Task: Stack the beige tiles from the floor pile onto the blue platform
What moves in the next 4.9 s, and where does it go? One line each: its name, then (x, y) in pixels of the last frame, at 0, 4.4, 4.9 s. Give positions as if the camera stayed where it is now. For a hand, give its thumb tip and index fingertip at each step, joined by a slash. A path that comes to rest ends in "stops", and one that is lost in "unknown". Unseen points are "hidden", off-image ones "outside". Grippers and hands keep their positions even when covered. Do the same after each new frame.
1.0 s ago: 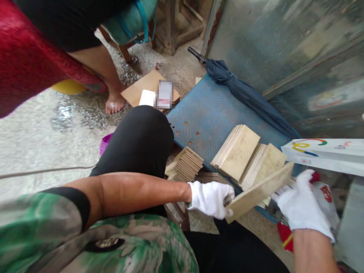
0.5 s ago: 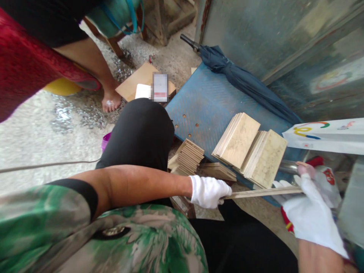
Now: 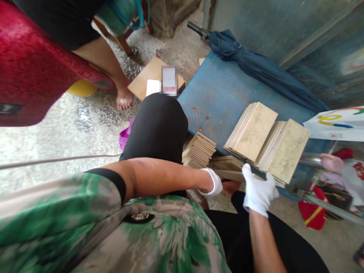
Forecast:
beige rectangular tile: (256, 131) (247, 188) (228, 174)
left hand: (208, 198)/(207, 196) (228, 176)/(230, 171) (229, 162)/(226, 157)

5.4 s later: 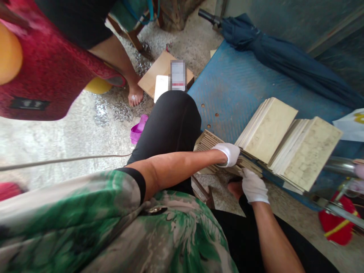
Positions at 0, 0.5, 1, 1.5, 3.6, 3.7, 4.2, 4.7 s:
left hand: (236, 162)/(233, 157) (235, 164)/(232, 159) (232, 172)/(226, 164) (215, 181)/(208, 180) (217, 178)/(211, 176) (217, 178)/(211, 176) (222, 180)/(215, 175) (220, 179)/(216, 175)

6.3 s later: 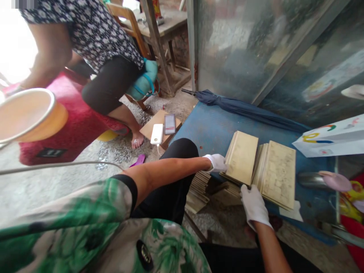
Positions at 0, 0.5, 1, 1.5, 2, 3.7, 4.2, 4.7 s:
beige rectangular tile: (243, 157) (244, 157) (244, 158) (245, 157) (245, 157) (282, 200) (286, 204) (264, 205)
left hand: (227, 169)/(224, 170) (233, 174)/(229, 173) unknown

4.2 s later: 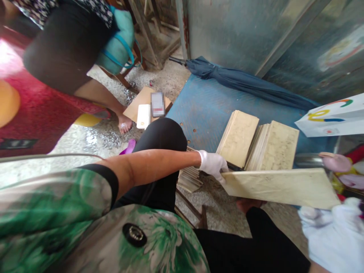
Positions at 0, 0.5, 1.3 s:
beige rectangular tile: (279, 187) (257, 188) (230, 189)
left hand: (221, 185)/(223, 180) (206, 180)/(213, 171) (211, 185)/(218, 183)

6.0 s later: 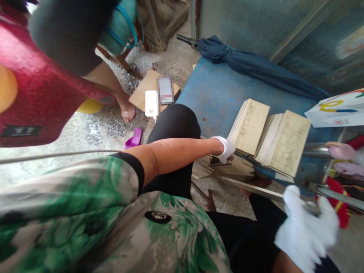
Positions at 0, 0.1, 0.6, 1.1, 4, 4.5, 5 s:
beige rectangular tile: (259, 190) (243, 182) (235, 167) (231, 165) hidden hidden hidden
beige rectangular tile: (252, 127) (252, 127) (252, 127) (252, 127) (255, 122) (279, 154) (276, 181)
left hand: (220, 163)/(225, 156) (221, 163)/(226, 156) (226, 161)/(229, 154) (226, 160)/(228, 152) (262, 119)/(258, 118) (257, 166)/(250, 160) (257, 186)/(259, 187)
right hand: (291, 190)/(323, 202) (259, 175)/(288, 186) (233, 164)/(256, 170) (232, 162)/(259, 169) unknown

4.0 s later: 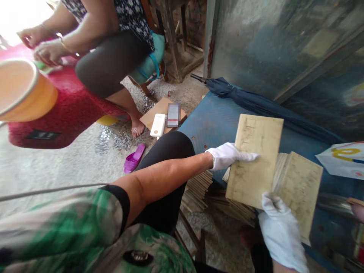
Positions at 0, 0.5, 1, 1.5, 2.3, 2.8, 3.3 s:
beige rectangular tile: (255, 162) (283, 206) (280, 244) (243, 238) (225, 209) hidden hidden
left hand: (263, 160)/(260, 156) (259, 214)/(251, 203) (258, 244)/(261, 246) (234, 207)/(238, 201) (230, 193)/(230, 187) (233, 188)/(232, 181) (236, 185)/(237, 183)

